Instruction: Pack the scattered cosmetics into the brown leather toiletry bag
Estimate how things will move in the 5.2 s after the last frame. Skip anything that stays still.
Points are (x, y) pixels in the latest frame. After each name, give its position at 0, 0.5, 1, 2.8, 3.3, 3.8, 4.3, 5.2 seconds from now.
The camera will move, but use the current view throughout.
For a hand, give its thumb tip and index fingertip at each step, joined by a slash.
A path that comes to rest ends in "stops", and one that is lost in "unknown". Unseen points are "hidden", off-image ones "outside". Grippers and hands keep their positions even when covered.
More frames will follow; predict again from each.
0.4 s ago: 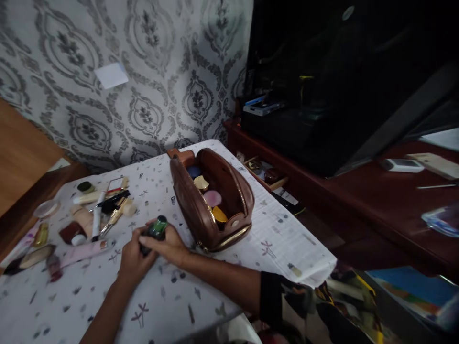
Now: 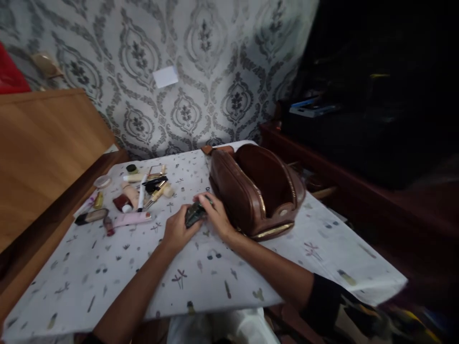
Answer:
dark green bottle: (195, 213) (196, 210) (194, 213) (269, 191) (292, 203) (346, 191) (306, 174) (268, 167)
left hand: (200, 220)/(194, 209) (191, 211)/(195, 213) (192, 213)/(193, 218) (256, 218)/(241, 195) (277, 226)/(263, 195) (258, 223)/(255, 194) (251, 217)/(256, 194) (252, 221)/(255, 193)
right hand: (200, 195)/(197, 202) (197, 199)/(200, 204) (190, 205)/(199, 205) unknown

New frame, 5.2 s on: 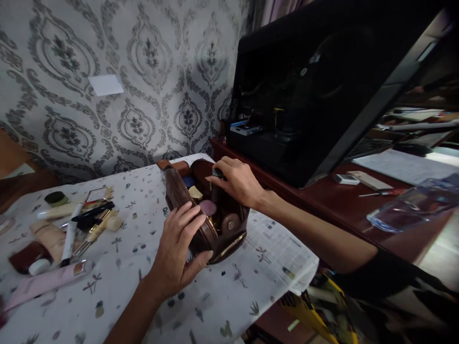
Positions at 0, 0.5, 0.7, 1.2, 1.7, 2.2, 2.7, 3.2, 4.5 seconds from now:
dark green bottle: (217, 183) (212, 187) (213, 189) (209, 190) (209, 189) (208, 190) (208, 190) (209, 185) (209, 185)
brown leather toiletry bag: (207, 208) (208, 208) (208, 209) (207, 209) (209, 208) (210, 207) (208, 208) (209, 205) (217, 204)
right hand: (206, 177)/(213, 174) (207, 180)/(207, 175) (210, 180)/(207, 177) (204, 177)/(210, 173) (209, 182)/(207, 178) (209, 182)/(209, 177) (209, 186)/(207, 184) (231, 246)/(225, 245) (239, 263)/(230, 259)

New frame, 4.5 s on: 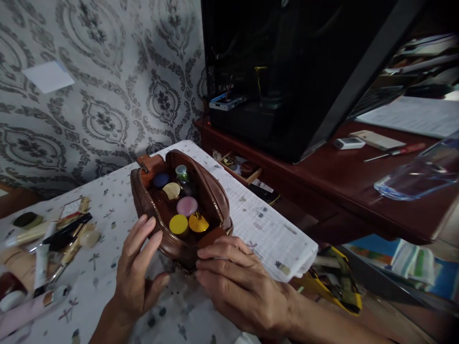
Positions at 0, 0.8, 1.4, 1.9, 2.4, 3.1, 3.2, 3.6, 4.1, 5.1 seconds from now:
pink tube with silver cap: (29, 313) (29, 313) (29, 313) (48, 302) (37, 324) (90, 297) (90, 295) (96, 302) (102, 295) (114, 262)
left hand: (165, 267)/(159, 234) (170, 259)/(154, 227) (58, 268)/(45, 249) (49, 308)/(43, 281) outside/(27, 327) (74, 322)/(76, 294) (78, 318)/(76, 289) (72, 331)/(76, 315) (82, 327)/(80, 306) (110, 273)/(103, 275)
right hand: (208, 282)/(196, 279) (194, 270)/(182, 268) (132, 329)/(121, 335) (99, 298)/(91, 302) (104, 299)/(98, 308) (115, 272)/(108, 271) (112, 273)/(106, 273) (97, 297)/(99, 296) (92, 284)/(105, 291) (95, 267)/(97, 258)

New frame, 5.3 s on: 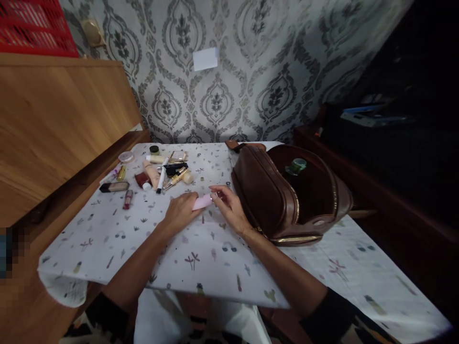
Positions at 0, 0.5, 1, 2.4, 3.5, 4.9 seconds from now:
pink tube with silver cap: (201, 203) (199, 203) (199, 202) (192, 207) (226, 186) (301, 150)
left hand: (201, 205)/(196, 204) (197, 205)/(193, 202) (194, 205)/(192, 202) (195, 188)/(186, 177) (202, 169)/(209, 190) (244, 188)/(242, 205)
right hand: (212, 194)/(209, 189) (208, 194)/(211, 200) (207, 193)/(212, 200) (192, 219)/(195, 220) (230, 192)/(229, 184) (298, 137)/(297, 143)

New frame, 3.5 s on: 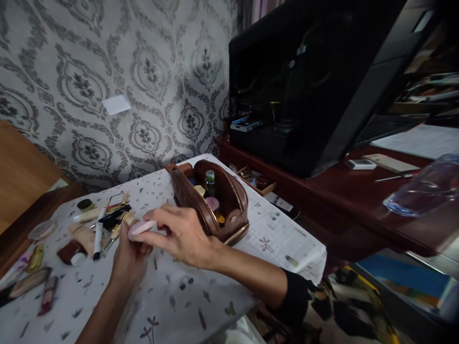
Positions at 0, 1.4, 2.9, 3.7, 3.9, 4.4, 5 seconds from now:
pink tube with silver cap: (142, 229) (202, 168) (197, 170) (206, 178) stops
left hand: (126, 216)/(142, 233) (176, 214)/(185, 228) (180, 217)/(188, 232) (170, 213)/(182, 226) (154, 209)/(166, 219) (105, 224)/(88, 225) (89, 217)/(86, 206)
right hand: (132, 241)/(140, 228) (198, 158)/(202, 161) (198, 173)/(202, 175) (172, 199)/(174, 203) (173, 208)/(179, 210) (137, 257)/(142, 263) (146, 259)/(146, 267)

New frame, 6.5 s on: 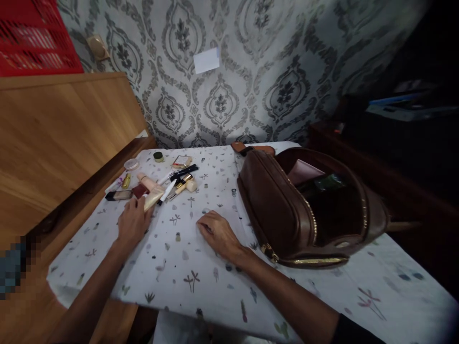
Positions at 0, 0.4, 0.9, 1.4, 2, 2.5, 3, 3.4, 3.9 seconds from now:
pale yellow tube with white cap: (152, 200) (157, 207) (175, 230) (188, 243) (196, 226) (198, 215) (204, 207) (215, 198) (214, 198)
left hand: (151, 206)/(145, 199) (158, 216)/(149, 204) (169, 242)/(166, 225) (179, 259)/(182, 238) (186, 232)/(184, 219) (186, 196)/(189, 206) (193, 182)/(201, 197) (199, 192)/(200, 189) (192, 185)/(200, 198)
right hand: (199, 224)/(198, 231) (200, 224)/(198, 231) (199, 223)/(197, 230) (200, 219)/(201, 230) (206, 211)/(203, 221) (208, 209)/(206, 213) (213, 209)/(208, 206) (225, 194)/(222, 199) (226, 195)/(223, 200)

